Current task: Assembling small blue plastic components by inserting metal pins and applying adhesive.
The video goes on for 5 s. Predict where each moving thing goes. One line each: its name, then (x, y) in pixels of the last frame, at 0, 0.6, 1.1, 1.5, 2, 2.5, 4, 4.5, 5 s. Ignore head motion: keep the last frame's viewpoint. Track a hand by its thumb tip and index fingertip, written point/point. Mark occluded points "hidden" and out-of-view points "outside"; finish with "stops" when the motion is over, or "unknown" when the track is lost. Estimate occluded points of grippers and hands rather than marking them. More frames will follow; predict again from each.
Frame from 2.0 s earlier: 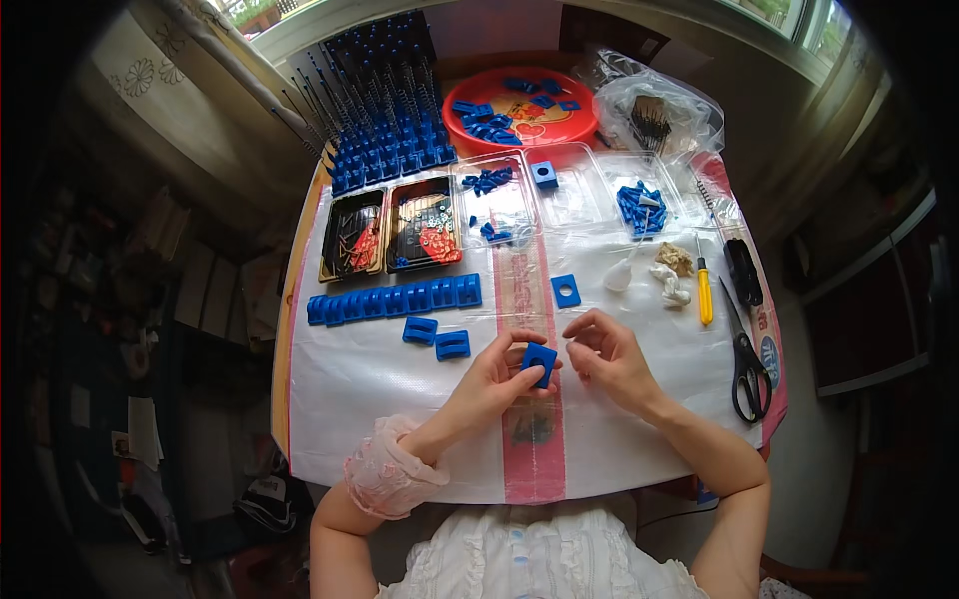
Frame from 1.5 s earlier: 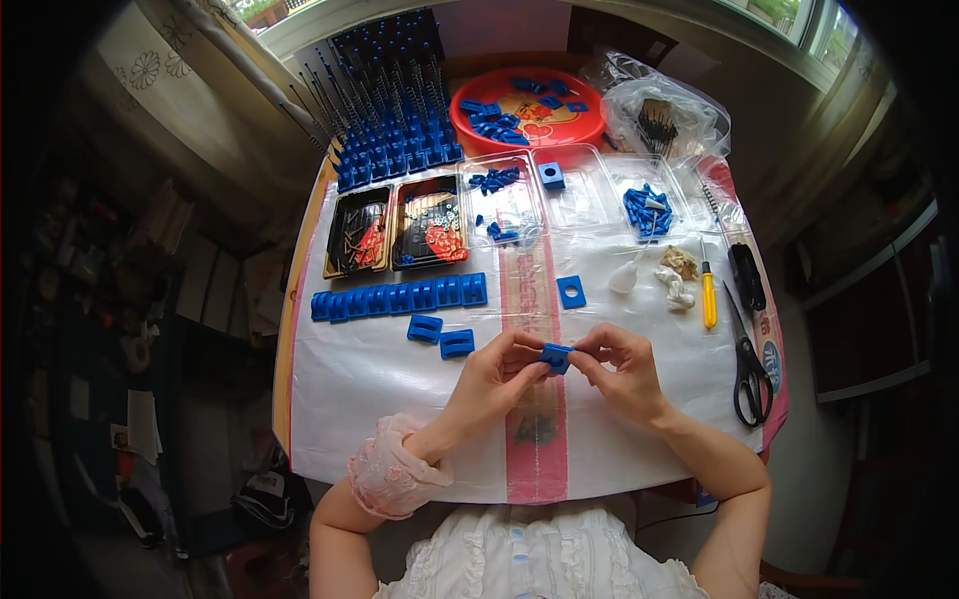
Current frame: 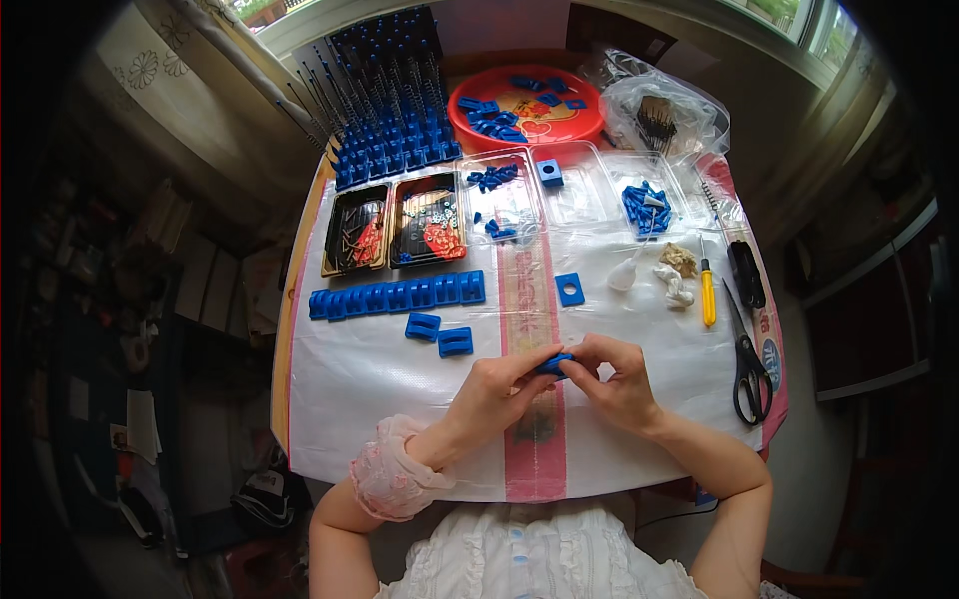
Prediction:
left hand: (553, 382)/(561, 345) (550, 373)/(556, 340) (547, 371)/(553, 342) (545, 375)/(552, 339) (545, 377)/(553, 343) (548, 379)/(556, 348) (539, 358)/(549, 337) (546, 370)/(552, 341) (548, 374)/(558, 349)
right hand: (566, 364)/(567, 357) (569, 351)/(573, 349) (569, 356)/(573, 347) (565, 359)/(569, 341) (562, 366)/(570, 344) (564, 360)/(575, 347) (583, 348)/(581, 347) (562, 371)/(561, 360) (563, 381)/(563, 373)

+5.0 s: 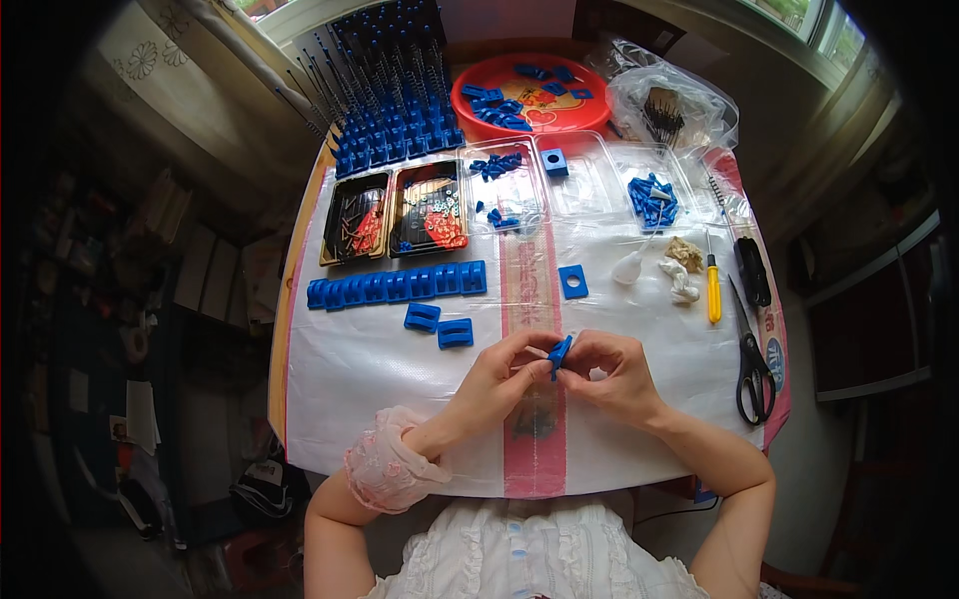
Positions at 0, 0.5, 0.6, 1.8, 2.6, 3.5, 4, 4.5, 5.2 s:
blue ribbed plastic assembly: (559, 355) (523, 330) (501, 336) (355, 334) stops
blue ribbed plastic piece: (454, 332) hidden hidden (465, 332) (478, 326) stops
blue plate with round hole: (572, 282) (572, 282) (572, 282) (572, 282) (573, 281) (574, 351) (573, 357) (562, 340) (561, 335)
small white glue bottle: (626, 268) (626, 268) (626, 268) (626, 268) (626, 268) (626, 268) (626, 268) (626, 268) (668, 264)
left hand: (550, 368)/(560, 343) (517, 340)/(523, 312) (495, 350)/(496, 323) (479, 344)/(463, 322) (572, 297)/(567, 262) (553, 347)/(572, 344) (553, 353)/(578, 352) (542, 335)/(563, 342) (542, 330)/(562, 337)
right hand: (565, 376)/(565, 368) (571, 361)/(567, 346) (569, 360)/(564, 344) (568, 366)/(558, 358) (572, 365)/(563, 355) (584, 334)/(584, 340) (592, 335)/(594, 333) (630, 285)/(657, 246) (667, 263)/(667, 253)

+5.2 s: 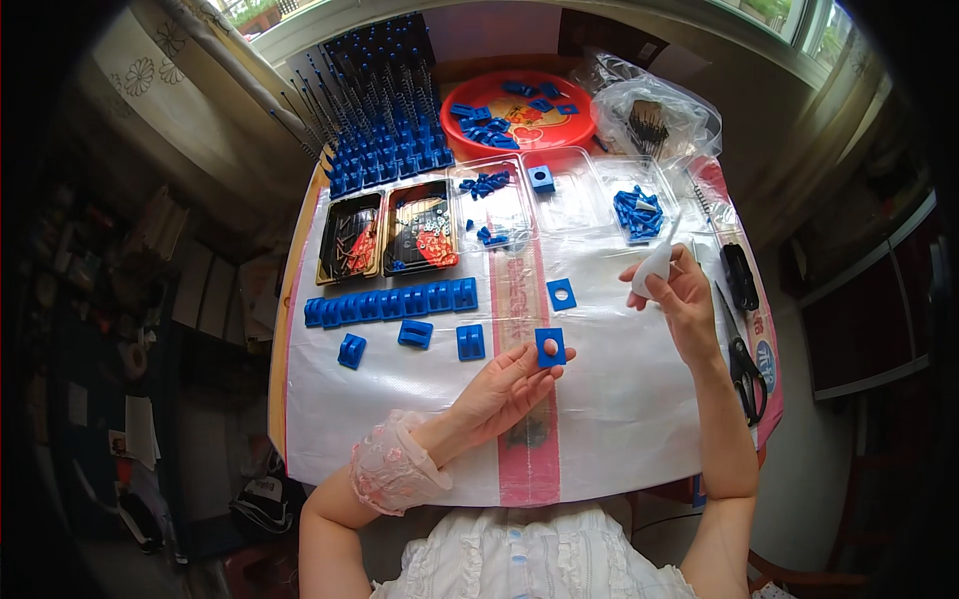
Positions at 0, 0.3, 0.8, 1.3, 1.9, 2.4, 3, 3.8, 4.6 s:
small white glue bottle: (652, 274) (657, 270) (643, 290) (646, 295) stops
right hand: (651, 273)/(651, 263) (679, 260)/(662, 259) (649, 274)/(647, 282) (648, 279)/(650, 285) stops

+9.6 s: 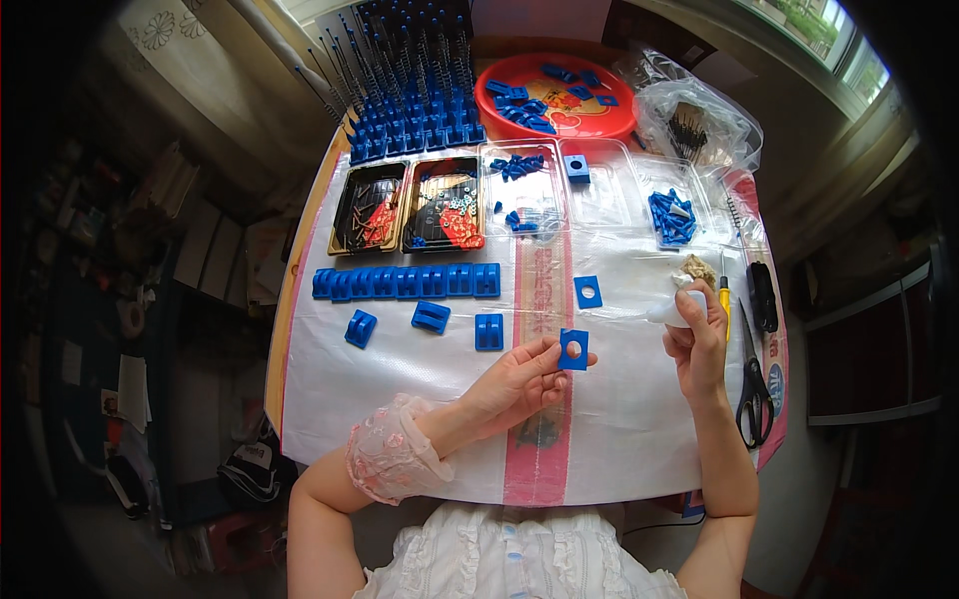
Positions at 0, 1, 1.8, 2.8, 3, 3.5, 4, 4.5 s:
blue plate with round hole: (574, 350) (574, 350) (555, 326) stops
left hand: (562, 346)/(577, 346) (561, 344)/(577, 346) (536, 319)/(557, 324) unknown

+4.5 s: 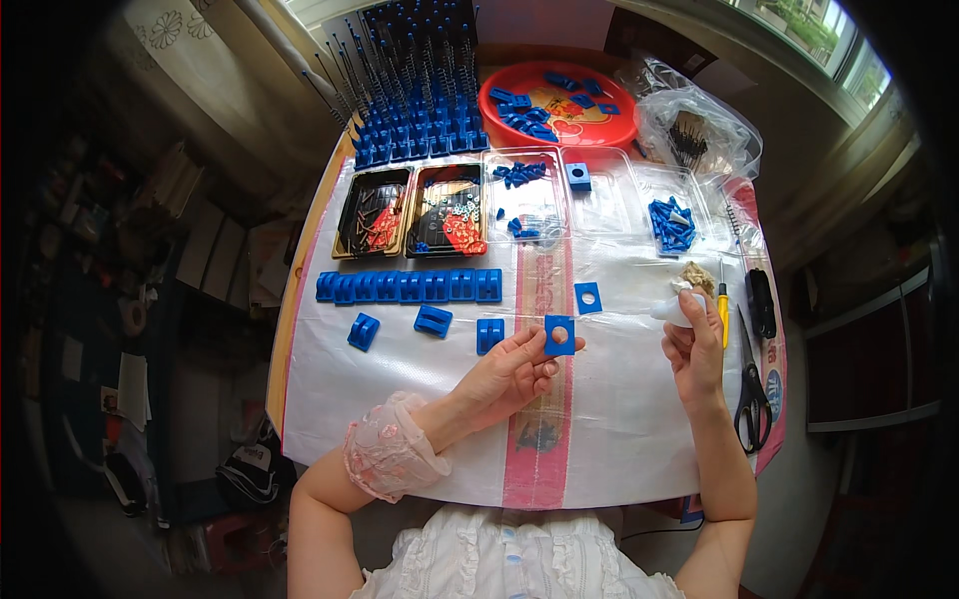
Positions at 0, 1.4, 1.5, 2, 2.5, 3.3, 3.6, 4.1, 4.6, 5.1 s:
blue plate with round hole: (559, 335) (548, 320) stops
small white glue bottle: (679, 310) (674, 314) (674, 314) (676, 315) (675, 315) (663, 321) (662, 322) (663, 322) (666, 320) (671, 306)
left hand: (541, 327)/(561, 333) (529, 319)/(544, 319) stops
right hand: (686, 292)/(687, 301) (681, 296)/(683, 303) (679, 299)/(682, 307) (681, 300)/(682, 305) (682, 297)/(684, 301) (669, 304)/(675, 314) (669, 304)/(672, 316) (668, 306)/(674, 315) (675, 303)/(676, 312) (691, 294)/(672, 299)

